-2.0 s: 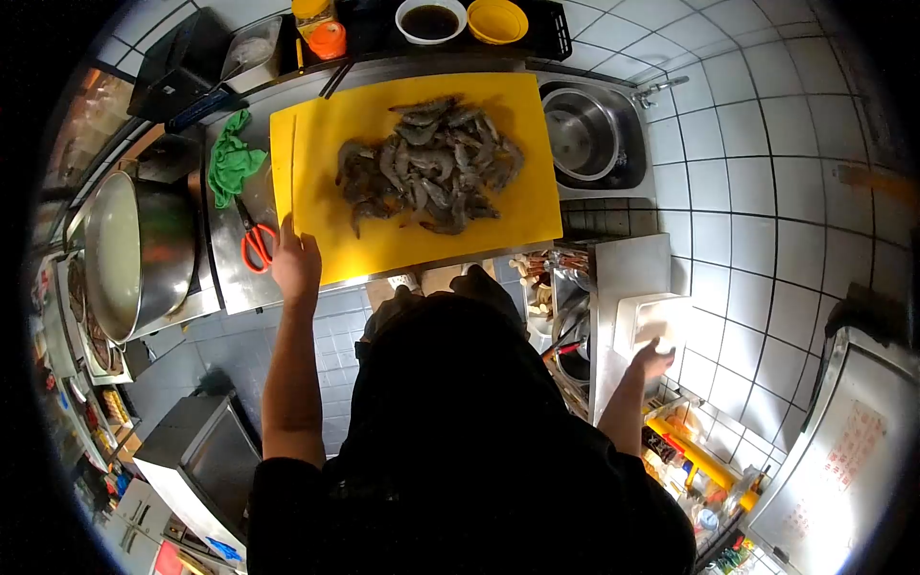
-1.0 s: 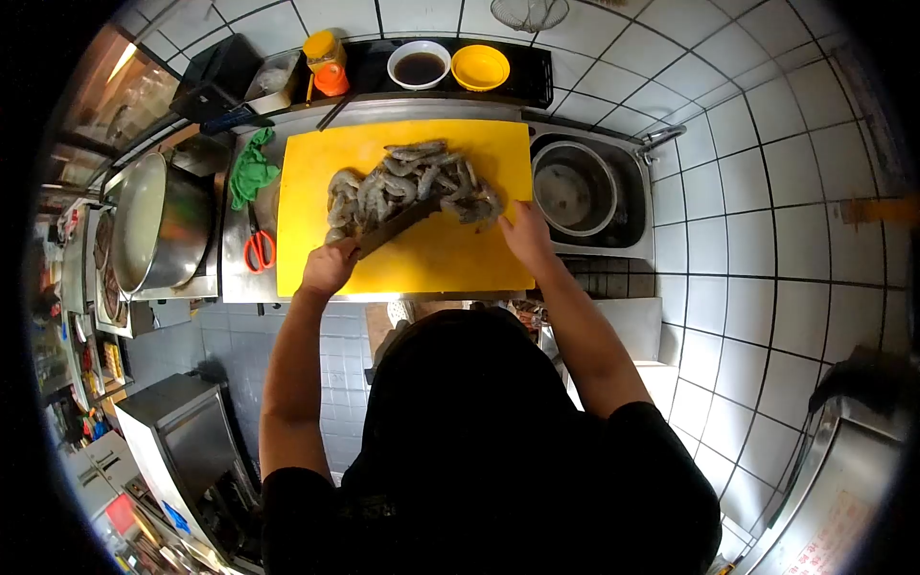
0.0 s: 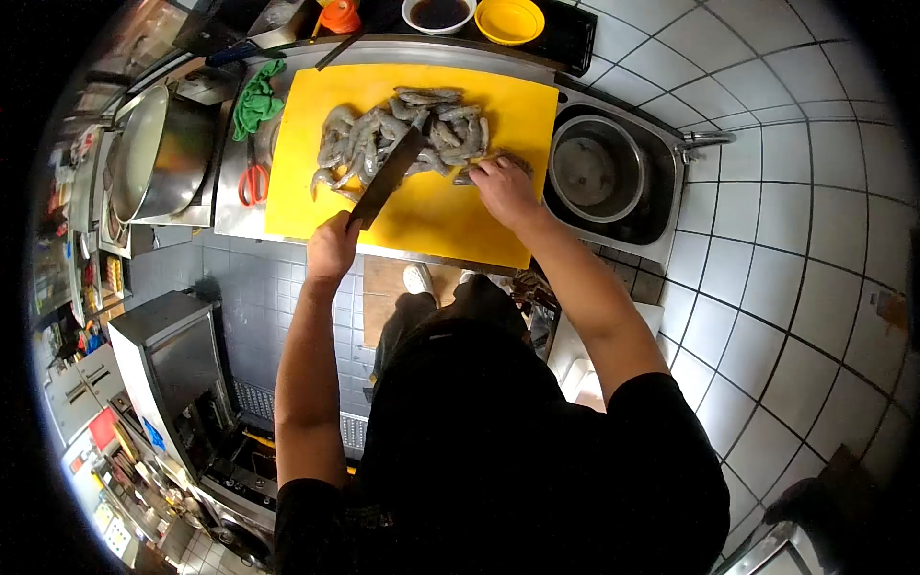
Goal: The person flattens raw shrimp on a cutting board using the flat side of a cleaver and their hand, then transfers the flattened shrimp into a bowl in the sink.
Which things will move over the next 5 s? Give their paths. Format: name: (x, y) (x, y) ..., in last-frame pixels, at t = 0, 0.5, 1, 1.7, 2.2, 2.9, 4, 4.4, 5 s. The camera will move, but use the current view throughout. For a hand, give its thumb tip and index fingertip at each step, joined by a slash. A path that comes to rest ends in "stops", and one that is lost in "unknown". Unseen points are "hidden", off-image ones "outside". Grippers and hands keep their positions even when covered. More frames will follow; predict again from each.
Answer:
steel cleaver: (388, 178) (395, 250) (401, 257) (408, 253) (411, 241) (418, 239) (401, 247) stops
raw grey shrimp: (469, 175) (460, 228) (444, 225) (439, 228) (438, 225) hidden (487, 201) hidden hidden
raw grey shrimp: hidden (516, 170) (516, 170) (516, 170) (516, 170) (516, 170) (516, 170) (516, 170) (454, 224)
left hand: (360, 222)/(349, 228) (385, 299)/(382, 300) (390, 306)/(390, 293) (399, 297)/(400, 307) (405, 284)/(401, 295) (410, 286)/(407, 290) (388, 292)/(380, 304) stops
right hand: (482, 183)/(473, 172) (463, 229)/(458, 215) (445, 233)/(443, 208) (426, 254)/(443, 213) (425, 253)/(443, 212) unknown

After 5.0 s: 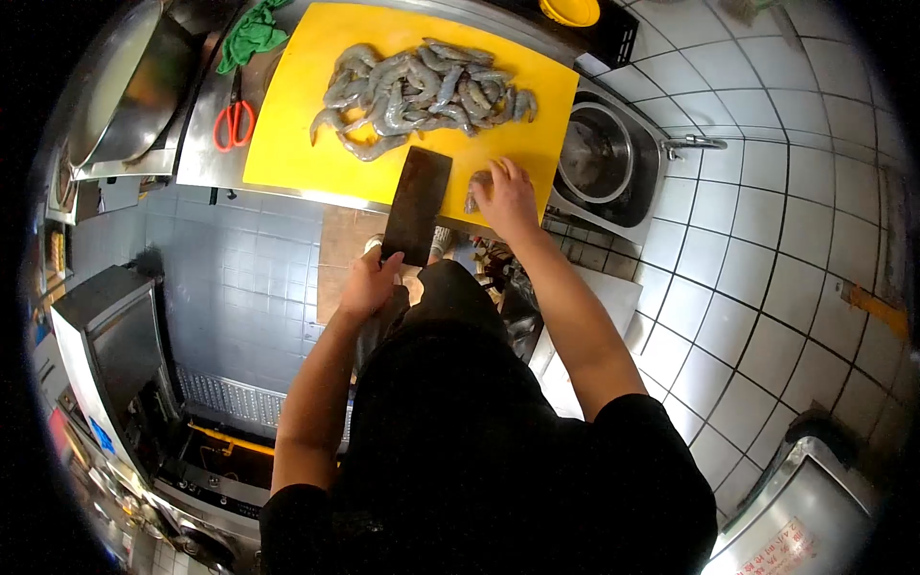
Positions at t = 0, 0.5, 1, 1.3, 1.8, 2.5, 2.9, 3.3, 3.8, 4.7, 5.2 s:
steel cleaver: (417, 206) (422, 207) (427, 208) (433, 191) (433, 189) (430, 204) (409, 201) (421, 202) (425, 202) (440, 201) (449, 188)
raw grey shrimp: (476, 185) (468, 183) (463, 183) (464, 182) (466, 183) (465, 181) (466, 173) (590, 132) hidden hidden hidden
raw grey shrimp: (526, 103) (526, 103) (526, 103) (526, 103) (526, 103) (526, 103) (526, 103) (526, 103) (521, 138) (477, 181) (475, 179)
left hand: (398, 256)/(388, 268) (408, 255)/(399, 267) (410, 257)/(400, 268) (422, 241)/(412, 253) (418, 237)/(412, 241) (414, 252)/(401, 258) (394, 252)/(384, 263) (404, 251)/(395, 263) (411, 250)/(401, 260) (422, 248)/(413, 253) (431, 235)/(421, 236)
right hand: (483, 185)/(491, 165) (467, 199)/(476, 172) (442, 208)/(473, 171) (442, 208)/(473, 170) (443, 208)/(473, 172) (445, 209)/(474, 171) (460, 198)/(466, 169) (570, 140)/(579, 127) (513, 143)/(510, 125) (458, 205)/(481, 169) (459, 207)/(483, 170)

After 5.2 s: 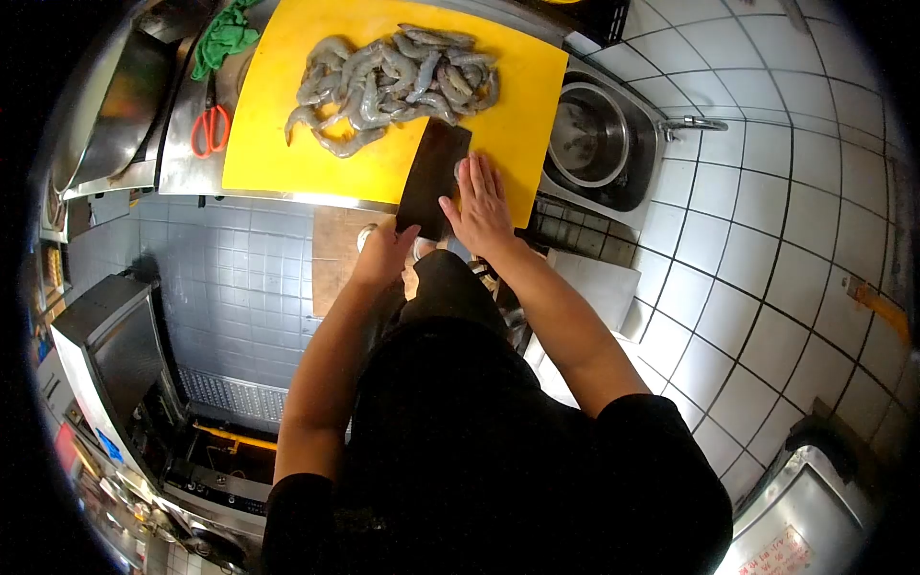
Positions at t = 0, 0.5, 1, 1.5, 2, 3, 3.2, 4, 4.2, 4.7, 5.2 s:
steel cleaver: (431, 180) (432, 183) (402, 192) (403, 195) (400, 195) (428, 190) (431, 188) (399, 193) (403, 194) (404, 196) (421, 201)
raw grey shrimp: (459, 170) (460, 171) (570, 141) hidden hidden hidden hidden hidden hidden hidden hidden
raw grey shrimp: (490, 92) (490, 92) (490, 92) (499, 94) (471, 166) (455, 176) (454, 173) (543, 149) hidden hidden hidden
raw grey shrimp: hidden hidden hidden hidden (457, 111) (457, 111) (457, 111) (457, 111) (457, 111) (492, 144) (475, 172)
left hand: (415, 230)/(405, 232) (408, 230)/(396, 234) (386, 244)/(378, 258) (388, 247)/(379, 260) (384, 247)/(377, 257) (421, 242)/(408, 252) (424, 242)/(411, 254) (388, 248)/(377, 258) (393, 248)/(381, 259) (393, 251)/(388, 253) (407, 252)/(392, 261)
right hand: (442, 199)/(467, 159) (444, 201)/(466, 160) (513, 155)/(535, 129) (502, 110)/(508, 96) (480, 166)/(480, 147) (433, 203)/(463, 163) (433, 201)/(464, 160) (501, 169)/(513, 137) (539, 132)/(554, 110) (487, 164)/(491, 143) (472, 185)/(479, 157)

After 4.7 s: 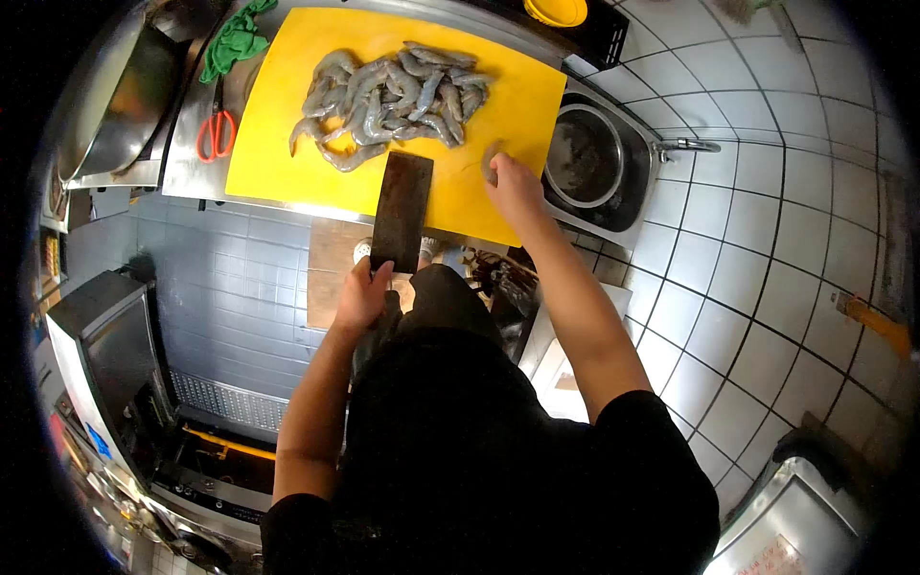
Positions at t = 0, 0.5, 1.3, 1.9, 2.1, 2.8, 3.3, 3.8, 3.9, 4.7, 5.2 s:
steel cleaver: (402, 211) (419, 217) (425, 216) (436, 199) (430, 219) (406, 213) (402, 219) (399, 221) (398, 221) (405, 218) (410, 218)
raw grey shrimp: (490, 164) (472, 190) (466, 192) (463, 189) (463, 191) (544, 172) hidden hidden hidden hidden hidden
raw grey shrimp: hidden hidden hidden hidden hidden (452, 109) (450, 108) (494, 164) (501, 180) (459, 190) (460, 190)
left hand: (391, 265)/(385, 267) (404, 266)/(389, 275) (409, 265)/(399, 275) (423, 248)/(411, 255) (410, 268)/(398, 271) (388, 264)/(379, 272) (388, 272)/(382, 280) (384, 271)/(376, 284) (385, 271)/(377, 284) (387, 268)/(381, 272) (395, 266)/(385, 277)
right hand: (485, 183)/(488, 163) (469, 203)/(476, 176) (458, 208)/(476, 180) (445, 219)/(471, 182) (445, 220)/(472, 181) (500, 185)/(517, 160) (440, 135)/(443, 120) (497, 177)/(506, 170) (498, 190)/(509, 180) (454, 205)/(465, 179) (454, 202)/(464, 177)

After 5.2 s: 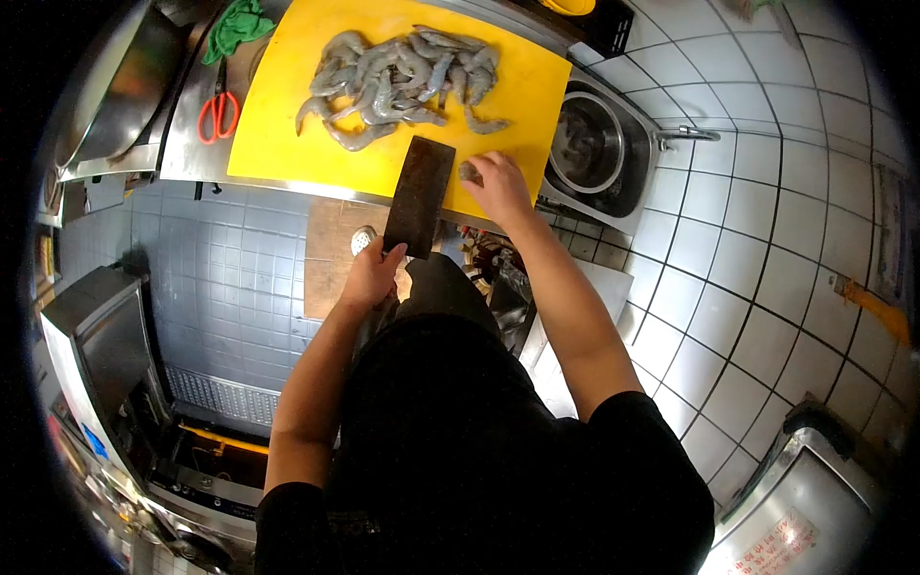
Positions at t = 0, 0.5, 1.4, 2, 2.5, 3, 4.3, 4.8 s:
steel cleaver: (420, 197) (425, 196) (423, 200) (409, 195) (412, 195) (423, 196) (406, 182) (407, 193)
raw grey shrimp: (482, 125) (482, 125) (482, 125) (482, 125) (476, 147) (470, 173) (470, 173) hidden
right hand: (463, 182)/(473, 158) (438, 199)/(471, 161) (443, 202)/(470, 161) (546, 153)/(564, 133) (480, 158)/(473, 136) (462, 183)/(481, 156) (446, 206)/(463, 163) (531, 109)/(553, 99)

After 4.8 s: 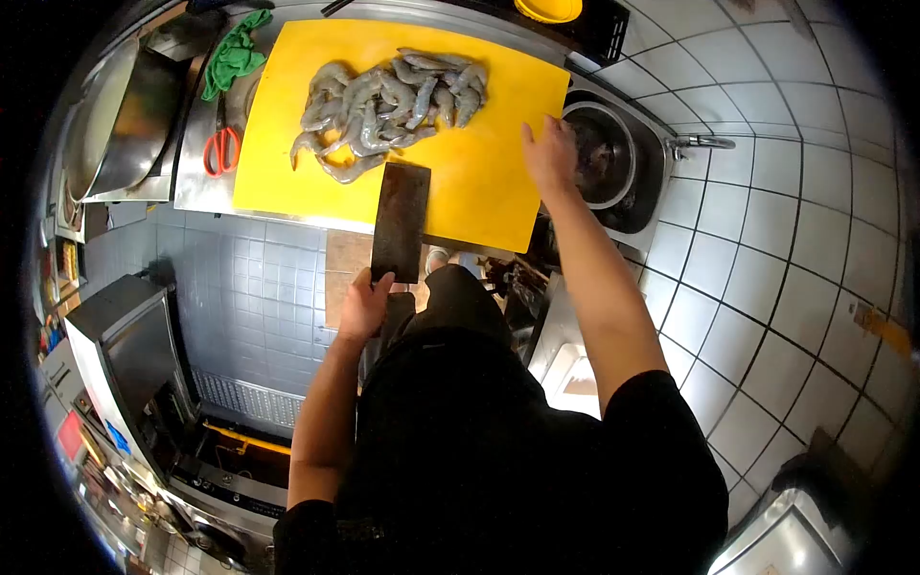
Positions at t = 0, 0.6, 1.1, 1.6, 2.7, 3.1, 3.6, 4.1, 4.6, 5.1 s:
raw grey shrimp: (467, 106) (487, 165) (454, 191) (447, 195) (449, 193) (476, 193) hidden hidden hidden hidden
raw grey shrimp: hidden hidden hidden hidden (468, 104) (468, 104) (463, 108) (490, 138) (461, 191) (452, 202)
right hand: (522, 128)/(547, 115) (485, 176)/(493, 160) (456, 207)/(463, 175) (431, 219)/(455, 178) (430, 224)/(457, 180) (454, 221)/(460, 182) (450, 114)/(466, 105) (487, 137)/(498, 132) (468, 198)/(461, 164) (452, 213)/(465, 180)

